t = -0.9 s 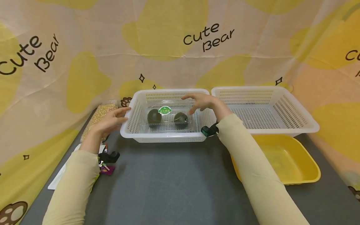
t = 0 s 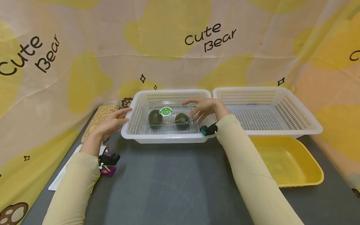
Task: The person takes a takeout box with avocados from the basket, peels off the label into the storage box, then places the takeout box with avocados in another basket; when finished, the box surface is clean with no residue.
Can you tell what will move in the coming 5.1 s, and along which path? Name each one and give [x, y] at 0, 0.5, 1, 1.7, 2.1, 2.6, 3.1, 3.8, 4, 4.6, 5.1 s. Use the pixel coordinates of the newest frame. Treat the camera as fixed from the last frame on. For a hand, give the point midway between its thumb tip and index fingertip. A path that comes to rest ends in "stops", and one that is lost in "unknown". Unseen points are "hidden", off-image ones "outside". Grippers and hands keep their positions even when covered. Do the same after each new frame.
clear plastic takeout box with avocados: [169, 117] [169, 116] [169, 112] [181, 129] [187, 171] [185, 173] [184, 170] stops
round green and white sticker label: [166, 111] [165, 110] [166, 104] [179, 118] [184, 157] [182, 163] [182, 161] stops
left hand: [128, 114] [128, 114] [128, 114] [128, 113] [129, 113] [125, 111] [164, 141] [167, 163] [167, 164] [169, 164] [170, 165]
right hand: [184, 110] [184, 109] [185, 103] [207, 116] [217, 155] [210, 164] [207, 161] [211, 160] [212, 157] [181, 159] [182, 161]

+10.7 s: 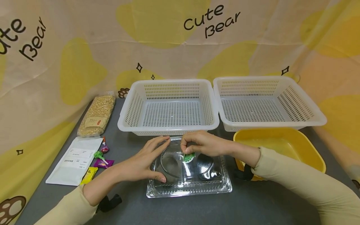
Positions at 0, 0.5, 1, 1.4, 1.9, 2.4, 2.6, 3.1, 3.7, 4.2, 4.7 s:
round green and white sticker label: [188, 156] [188, 155] [190, 155] [190, 154] [190, 155] [193, 154] [193, 154] [193, 154] [199, 153] [252, 149] [259, 154]
left hand: [166, 159] [178, 158] [180, 159] [184, 159] [184, 158] unknown
right hand: [182, 154] [181, 153] [183, 153] [183, 151] [183, 151] [189, 150] [189, 150] [190, 150] [195, 143] [245, 145] [258, 154]

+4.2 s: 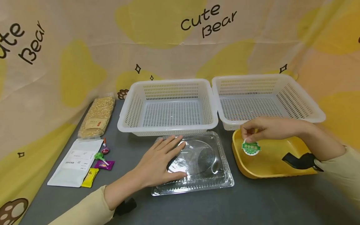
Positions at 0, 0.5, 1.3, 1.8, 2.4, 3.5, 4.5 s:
clear plastic takeout box with avocados: hidden hidden hidden [191, 163] [191, 162] [196, 164] [258, 94]
round green and white sticker label: [251, 147] [259, 153] [255, 149] [254, 149] hidden hidden [257, 149]
right hand: [243, 143] [257, 152] [253, 151] [250, 150] [221, 141] [224, 149] [295, 79]

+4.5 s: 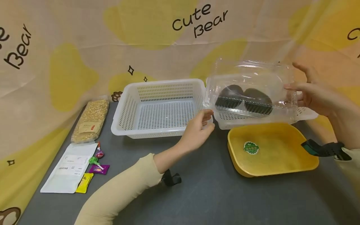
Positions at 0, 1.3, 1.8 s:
left hand: [212, 119] [229, 130] unknown
right hand: [286, 76] [280, 84] unknown

